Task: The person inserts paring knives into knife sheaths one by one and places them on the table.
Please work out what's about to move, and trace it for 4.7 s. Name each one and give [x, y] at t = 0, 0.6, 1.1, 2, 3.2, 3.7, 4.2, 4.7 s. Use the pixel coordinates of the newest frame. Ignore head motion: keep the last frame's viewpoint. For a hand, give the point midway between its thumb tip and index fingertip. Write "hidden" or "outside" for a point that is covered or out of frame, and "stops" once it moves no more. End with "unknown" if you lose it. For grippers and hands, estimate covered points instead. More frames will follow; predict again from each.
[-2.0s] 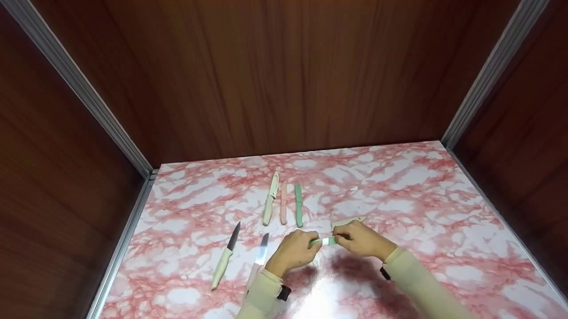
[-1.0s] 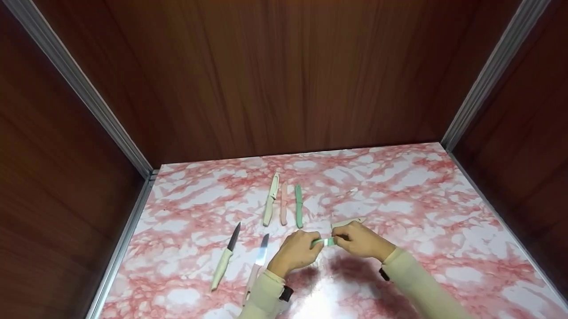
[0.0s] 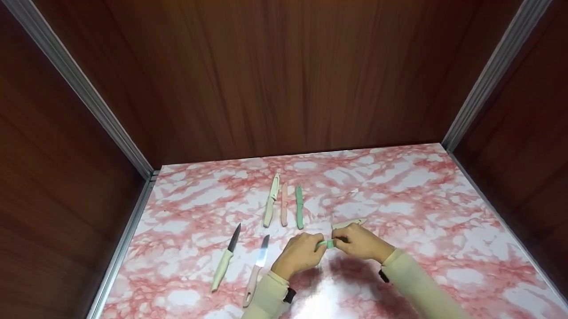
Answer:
green paring knife: [322, 245] [318, 246] [310, 234] [312, 213] [309, 208] stops
green knife sheath: [334, 243] [332, 244] [325, 227] [318, 203] [310, 198] stops
left hand: [327, 245] [323, 246] [313, 236] [317, 210] [315, 210] [313, 208] stops
right hand: [341, 241] [339, 241] [354, 238] [357, 242] [357, 242] [358, 243] [360, 242] [362, 236]

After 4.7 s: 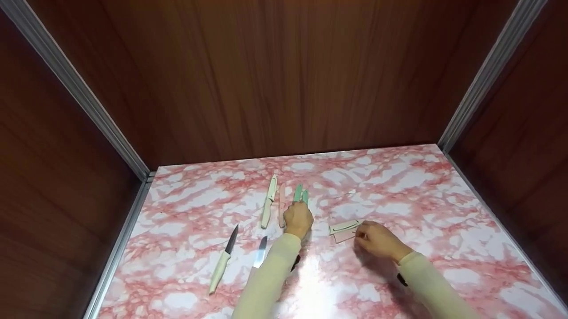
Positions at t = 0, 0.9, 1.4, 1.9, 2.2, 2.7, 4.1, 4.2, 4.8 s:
pink paring knife: [257, 265] [257, 265] [257, 265] [257, 265] [257, 265] [256, 267] [270, 259] [273, 258] [294, 247]
left hand: [309, 207] [272, 231] [259, 257] [257, 275] [257, 281] [257, 278] [270, 260] [271, 260] [294, 249]

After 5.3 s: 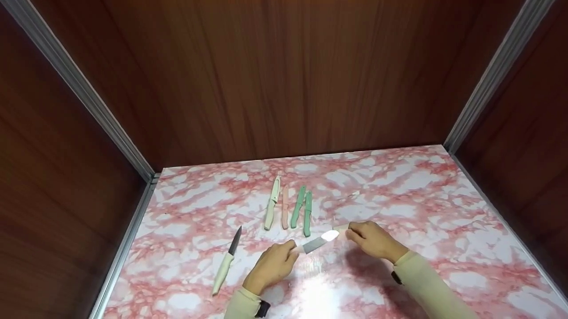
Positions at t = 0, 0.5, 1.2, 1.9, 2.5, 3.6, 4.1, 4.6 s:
pink knife sheath: [347, 231] [346, 232] [346, 236] [346, 236] [345, 239] stops

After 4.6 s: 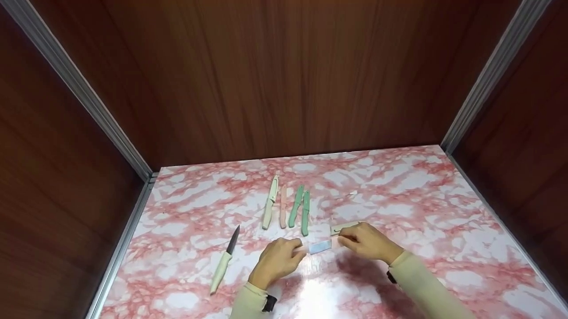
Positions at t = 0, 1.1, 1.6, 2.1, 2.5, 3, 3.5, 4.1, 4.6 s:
pink knife sheath: [340, 241] [336, 242] [335, 242] [333, 244] [332, 245] stops
right hand: [347, 239] [341, 238] [340, 239] [338, 241] stops

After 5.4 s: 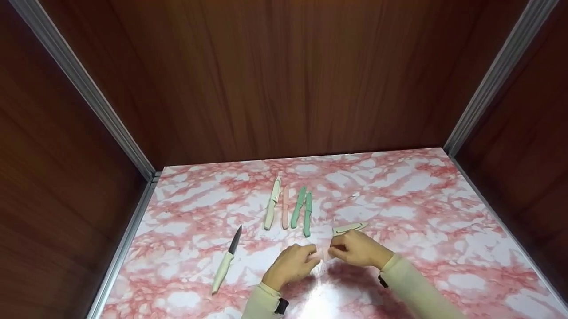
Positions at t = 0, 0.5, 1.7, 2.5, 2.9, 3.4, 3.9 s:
pink paring knife: [319, 254] [316, 254] [308, 229] [320, 215] stops
pink knife sheath: [330, 253] [329, 250] [322, 216] [322, 203] stops
left hand: [319, 257] [317, 258] [310, 229] [321, 212] [325, 211] stops
right hand: [336, 250] [340, 246] [355, 238] [362, 234] [360, 224] [357, 227] [360, 230]

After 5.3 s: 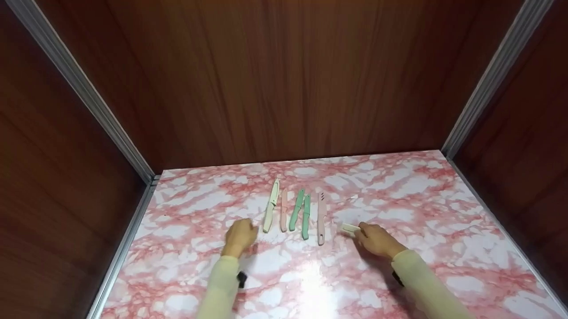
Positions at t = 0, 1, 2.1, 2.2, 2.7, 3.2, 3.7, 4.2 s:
cream paring knife: hidden [228, 258] [241, 248] [244, 247] [272, 246] [294, 247] stops
left hand: [260, 226] [232, 259] [248, 248] [251, 247] [279, 246] [300, 248] stops

